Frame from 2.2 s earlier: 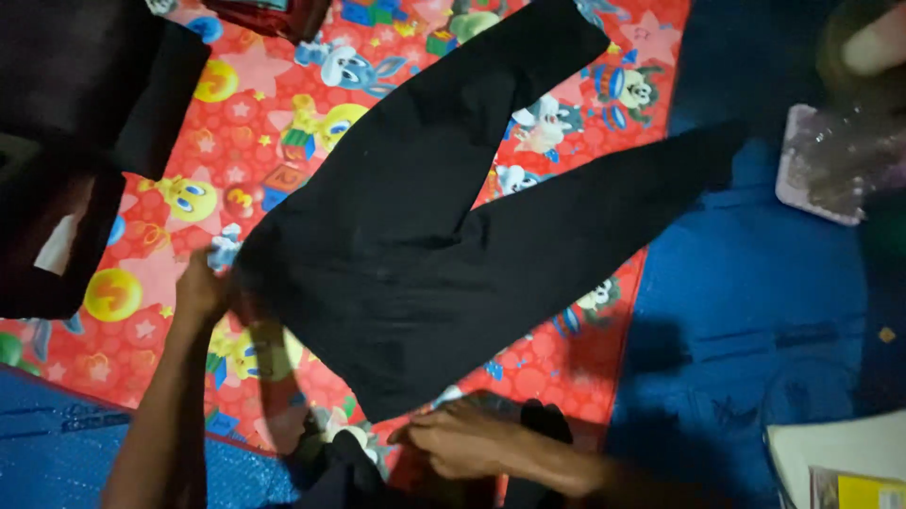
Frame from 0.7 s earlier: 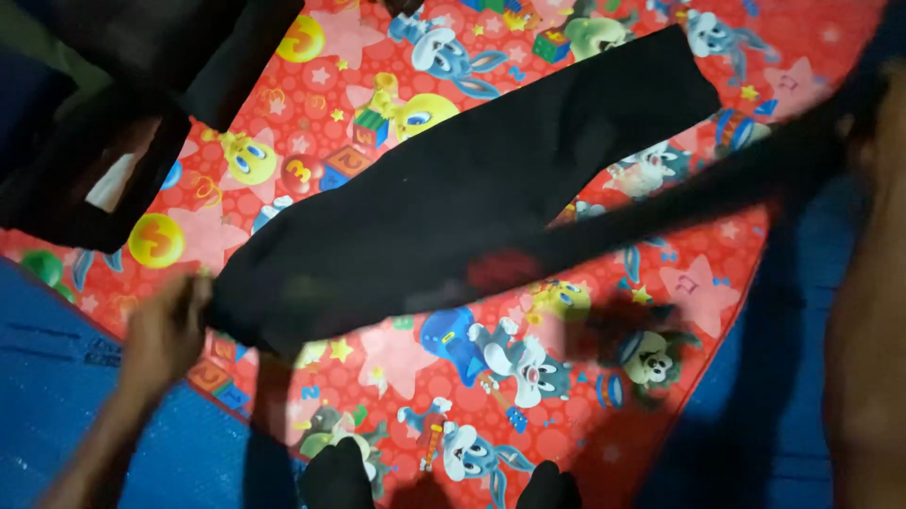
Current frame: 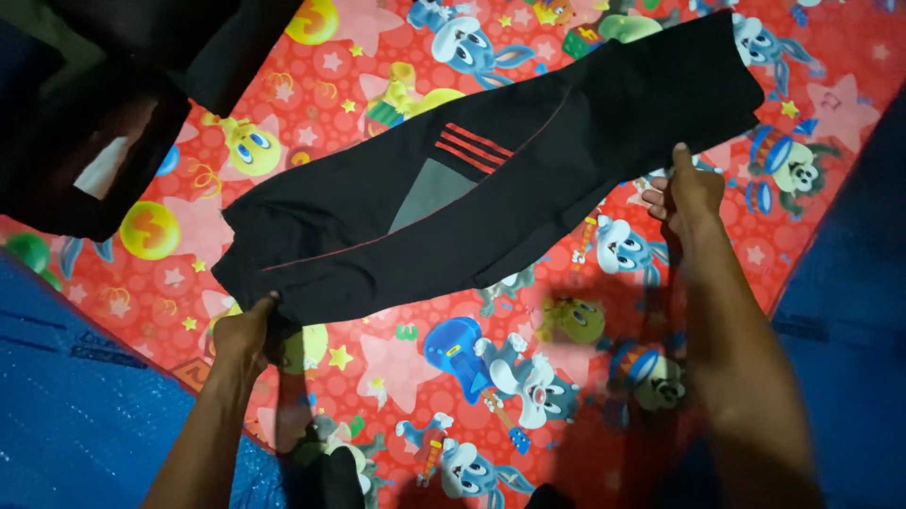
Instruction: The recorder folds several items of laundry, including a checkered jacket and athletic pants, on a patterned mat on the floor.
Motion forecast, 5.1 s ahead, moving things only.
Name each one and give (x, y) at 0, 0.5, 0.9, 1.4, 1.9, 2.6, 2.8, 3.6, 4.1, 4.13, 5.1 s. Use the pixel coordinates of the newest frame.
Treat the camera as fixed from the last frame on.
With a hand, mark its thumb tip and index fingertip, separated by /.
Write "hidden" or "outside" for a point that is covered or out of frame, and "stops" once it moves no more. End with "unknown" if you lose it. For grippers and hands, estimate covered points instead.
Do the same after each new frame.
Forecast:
black athletic pants with red stripes: (481, 184) (482, 208) (445, 260) (438, 262) (440, 266) (491, 278) (495, 283) (387, 309) (389, 293) (390, 292) (441, 290)
left hand: (270, 291)/(271, 312) (248, 312)/(246, 311) (189, 310)/(135, 309) (144, 306)/(144, 317) (183, 302)/(148, 322) (232, 282)/(192, 280) (298, 320)/(277, 300) (330, 333)/(315, 311) (418, 338)/(413, 308) (420, 339)/(414, 310) (411, 314)/(387, 319)
right hand: (673, 150)/(664, 167) (675, 197)/(683, 214) (694, 269)/(703, 283) (731, 227)/(747, 241) (700, 248)/(721, 271) (785, 272)/(799, 266) (795, 261)/(814, 262) (465, 303)/(456, 281) (577, 285)/(585, 283) (572, 286)/(581, 286) (620, 274)/(639, 270)

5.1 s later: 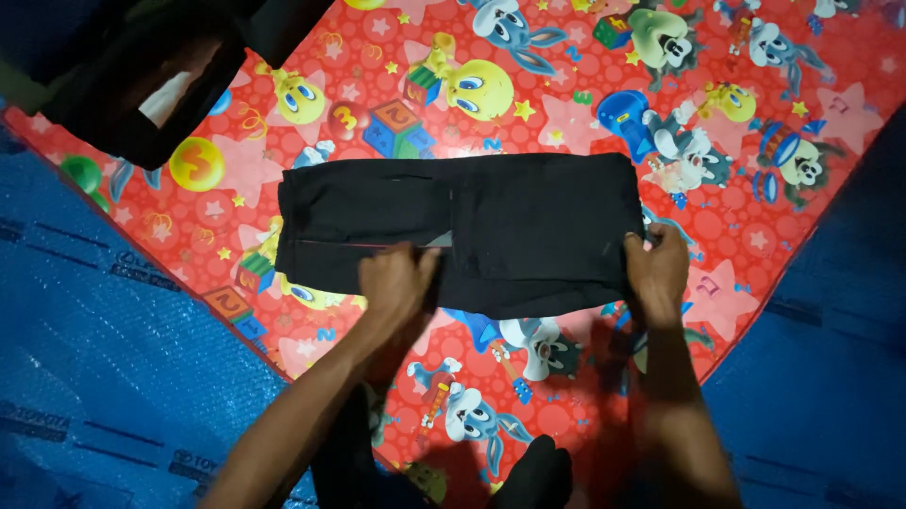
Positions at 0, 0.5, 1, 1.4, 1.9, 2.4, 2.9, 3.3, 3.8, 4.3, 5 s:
black athletic pants with red stripes: (464, 230) (462, 228) (433, 227) (428, 232) (461, 230) (502, 232) (432, 199) (408, 226) (412, 229) (422, 235) (424, 228)
left hand: (434, 251)/(410, 256) (485, 229)/(469, 230) (352, 214)/(333, 190) (322, 227)/(294, 209) (409, 262)/(393, 226) (538, 254)/(523, 216) (378, 186)/(419, 198) (369, 206)/(381, 206) (374, 200)/(368, 207) (367, 203)/(362, 213) (425, 241)/(403, 197)
right hand: (632, 233)/(649, 232) (638, 248)/(646, 240) (634, 244)/(639, 238) (599, 254)/(601, 244) (584, 244)/(595, 243) (627, 257)/(635, 250) (414, 255)/(420, 222) (394, 261)/(388, 223) (446, 198)/(443, 163) (465, 164)/(488, 171) (442, 192)/(441, 168)

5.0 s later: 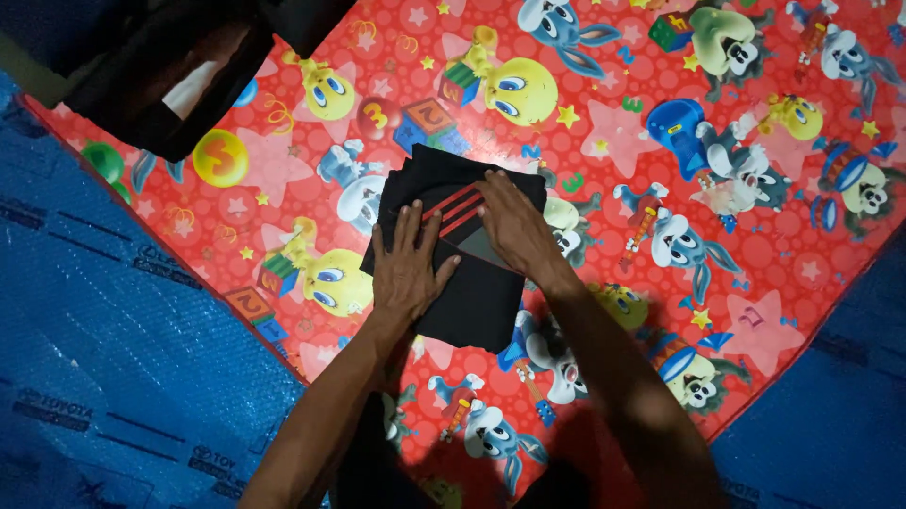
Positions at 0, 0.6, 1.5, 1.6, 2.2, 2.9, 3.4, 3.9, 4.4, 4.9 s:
black athletic pants with red stripes: (459, 247) (453, 242) (482, 251) (495, 228) (526, 212) (538, 207) (620, 102) outside outside outside
left hand: (457, 259)/(437, 212) (508, 335)/(508, 290) (426, 228)/(414, 237) (422, 218)/(403, 222) (421, 239)/(450, 254) (506, 235)/(515, 244) (385, 161)/(412, 184) (406, 38)/(418, 62) (442, 6)/(447, 31) (467, 23)/(473, 45)
right hand: (479, 209)/(478, 183) (495, 216)/(482, 188) (524, 235)/(522, 221) (537, 216)/(539, 197) (519, 313)/(514, 285) (559, 239)/(558, 226) (678, 89)/(660, 74) outside outside outside

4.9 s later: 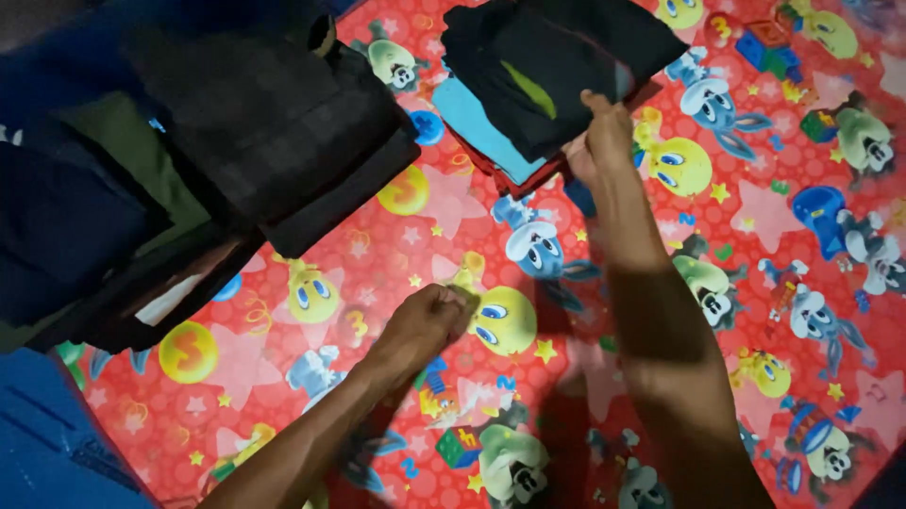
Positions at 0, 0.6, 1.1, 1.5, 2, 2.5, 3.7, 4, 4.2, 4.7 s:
black athletic pants with red stripes: (559, 71) (560, 65) (561, 55) (552, 63) (554, 57) (537, 67) outside outside (9, 442) (110, 398)
left hand: (460, 304)/(463, 317) (444, 308)/(435, 300) (431, 321)/(425, 312) (426, 325)/(414, 314) (368, 349)/(357, 336) (370, 297)/(366, 273) outside outside outside (114, 449)/(121, 447)
right hand: (582, 96)/(584, 80) (554, 115)/(613, 65) (540, 109)/(552, 65) (502, 155)/(536, 97) (565, 90)/(574, 101) (532, 96)/(531, 76) outside outside (340, 502)/(335, 501) (354, 500)/(354, 508)

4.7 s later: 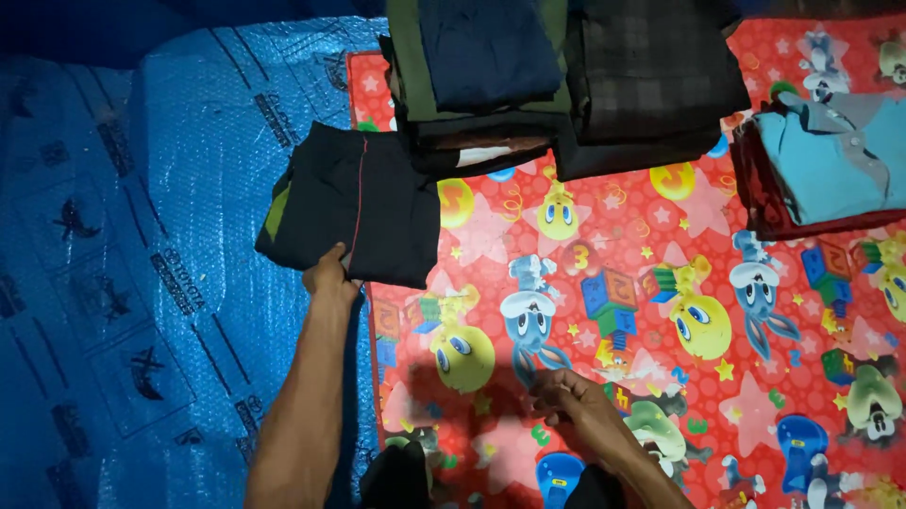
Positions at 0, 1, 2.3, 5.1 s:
black athletic pants with red stripes: (354, 205) (327, 202) (374, 267) hidden
left hand: (340, 243)/(334, 246) (325, 241)/(325, 239) (317, 239)/(315, 217) unknown
right hand: (548, 384)/(537, 392) (560, 398)/(543, 403) (583, 343)/(575, 348) (431, 334)/(422, 298)

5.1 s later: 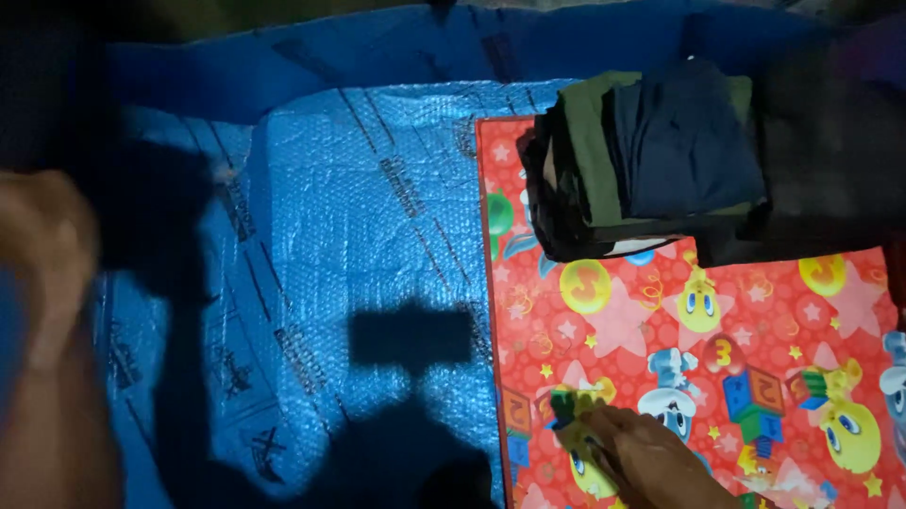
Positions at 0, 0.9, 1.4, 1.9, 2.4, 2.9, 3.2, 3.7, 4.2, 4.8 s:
black athletic pants with red stripes: hidden (318, 97) (473, 166) (473, 166) (451, 164) (455, 184) stops
right hand: (599, 457)/(580, 410) (531, 397)/(543, 381) (535, 424)/(537, 408) (540, 424)/(533, 402) (544, 427)/(541, 400) (571, 423)/(565, 397) (601, 443)/(605, 416) outside/(837, 502) outside outside

